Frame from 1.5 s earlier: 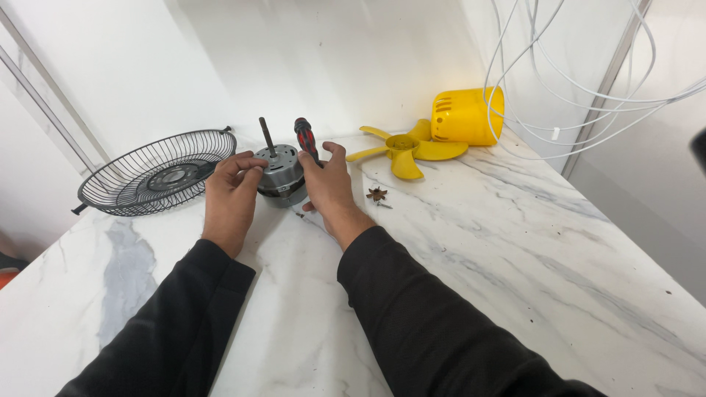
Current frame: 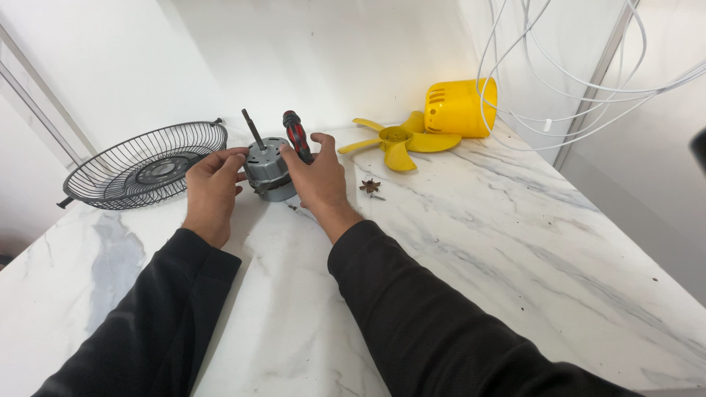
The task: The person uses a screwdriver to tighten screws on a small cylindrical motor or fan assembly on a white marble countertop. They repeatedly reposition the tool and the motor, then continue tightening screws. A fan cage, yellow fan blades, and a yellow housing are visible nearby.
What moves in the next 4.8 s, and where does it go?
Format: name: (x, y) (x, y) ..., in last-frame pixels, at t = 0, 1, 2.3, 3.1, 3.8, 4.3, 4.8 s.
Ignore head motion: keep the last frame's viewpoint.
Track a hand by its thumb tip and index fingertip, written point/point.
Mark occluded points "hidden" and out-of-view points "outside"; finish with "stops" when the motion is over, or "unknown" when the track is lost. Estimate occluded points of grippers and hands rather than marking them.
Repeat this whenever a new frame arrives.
right hand: (281, 147)/(313, 139) (286, 146)/(311, 143) (289, 145)/(315, 142) (293, 145)/(317, 142) stops

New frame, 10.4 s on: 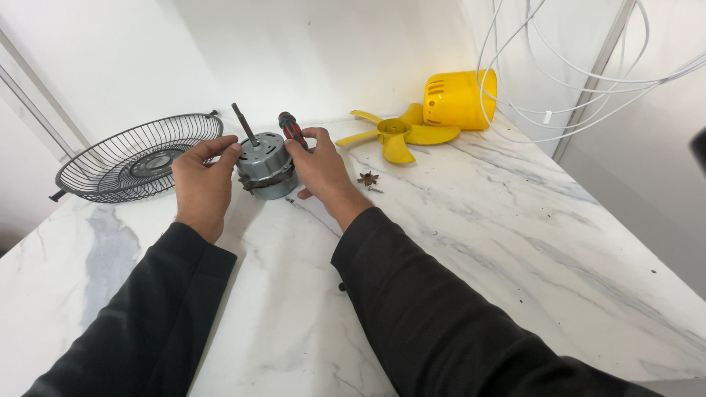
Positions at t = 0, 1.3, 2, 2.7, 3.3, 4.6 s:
red and black screwdriver: (296, 137) (292, 139) (297, 137) (291, 133) (279, 140) (298, 138)
left hand: (238, 150)/(238, 141) (244, 150)/(238, 146) (232, 151)/(234, 142) (232, 146)/(234, 150) (231, 135)/(230, 149) (236, 141)/(241, 155)
right hand: (287, 142)/(303, 136) (270, 139)/(307, 130) (270, 139)/(307, 133) (253, 154)/(294, 118) (241, 185)/(282, 128) (249, 173)/(304, 133)

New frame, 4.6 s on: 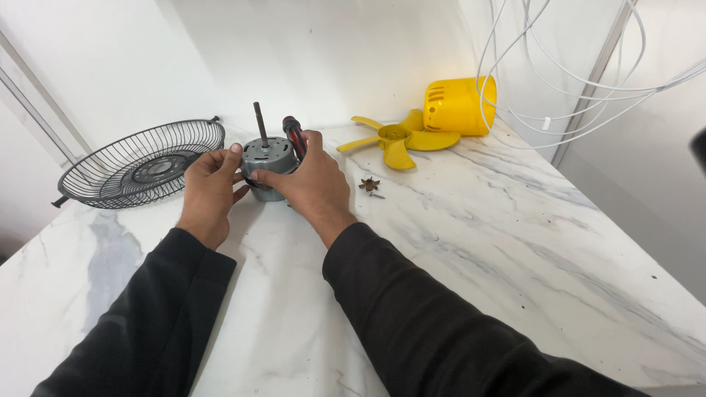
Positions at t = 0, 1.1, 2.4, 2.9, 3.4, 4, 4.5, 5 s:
left hand: (236, 146)/(242, 160) (247, 143)/(257, 142) (264, 159)/(269, 147) stops
right hand: (249, 178)/(304, 138) (270, 146)/(304, 139) (281, 142)/(311, 139) (279, 145)/(309, 138) (282, 148)/(312, 137) stops

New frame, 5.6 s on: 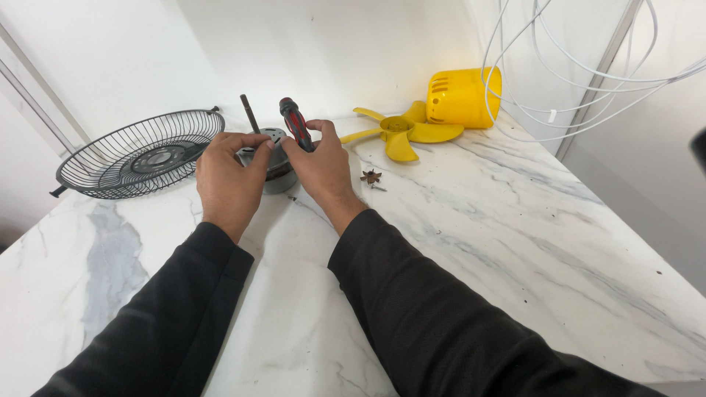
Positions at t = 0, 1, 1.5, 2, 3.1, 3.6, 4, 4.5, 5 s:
red and black screwdriver: (299, 131) (300, 131) (300, 131) (301, 131) (301, 131) (301, 131) (302, 131) (286, 90) (295, 91)
left hand: (269, 144)/(266, 144) (265, 146)/(261, 136) (267, 147)/(261, 136) (265, 147)/(260, 136) (266, 146)/(259, 131) (265, 146)/(254, 130) (265, 146)/(255, 130) (267, 149)/(260, 136) (267, 149)/(261, 145)
right hand: (283, 141)/(308, 127) (285, 140)/(309, 127) (286, 140)/(309, 127) (288, 141)/(310, 126) (289, 140)/(309, 128) (292, 142)/(309, 129) (293, 143)/(311, 129) (275, 102)/(293, 81) (277, 98)/(294, 90)

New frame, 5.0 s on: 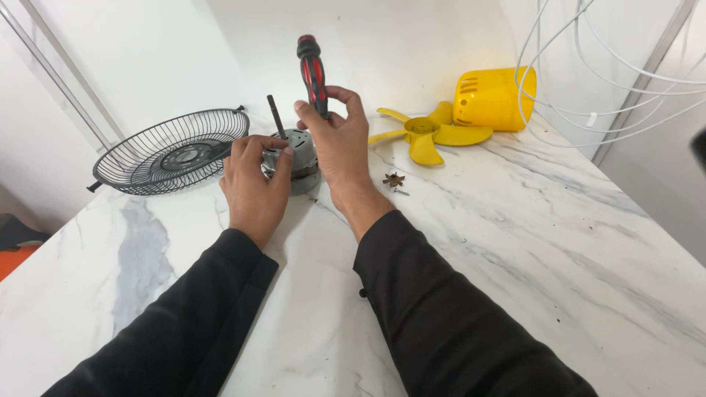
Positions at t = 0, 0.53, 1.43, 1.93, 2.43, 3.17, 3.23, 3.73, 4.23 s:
red and black screwdriver: (318, 97) (289, 66) (293, 52) (299, 51) (293, 54) (282, 68) (279, 68) stops
left hand: (289, 155)/(283, 151) (295, 156)/(283, 146) (304, 168)/(290, 151) (305, 168)/(290, 154) (299, 160)/(288, 151) (296, 151)/(288, 157) stops
right hand: (300, 105)/(317, 96) (270, 82)/(289, 71) (279, 57)/(295, 65) (283, 55)/(298, 66) (278, 63)/(295, 70) (275, 88)/(281, 75) (276, 92)/(280, 77) (277, 102)/(280, 73) (272, 104)/(283, 79)

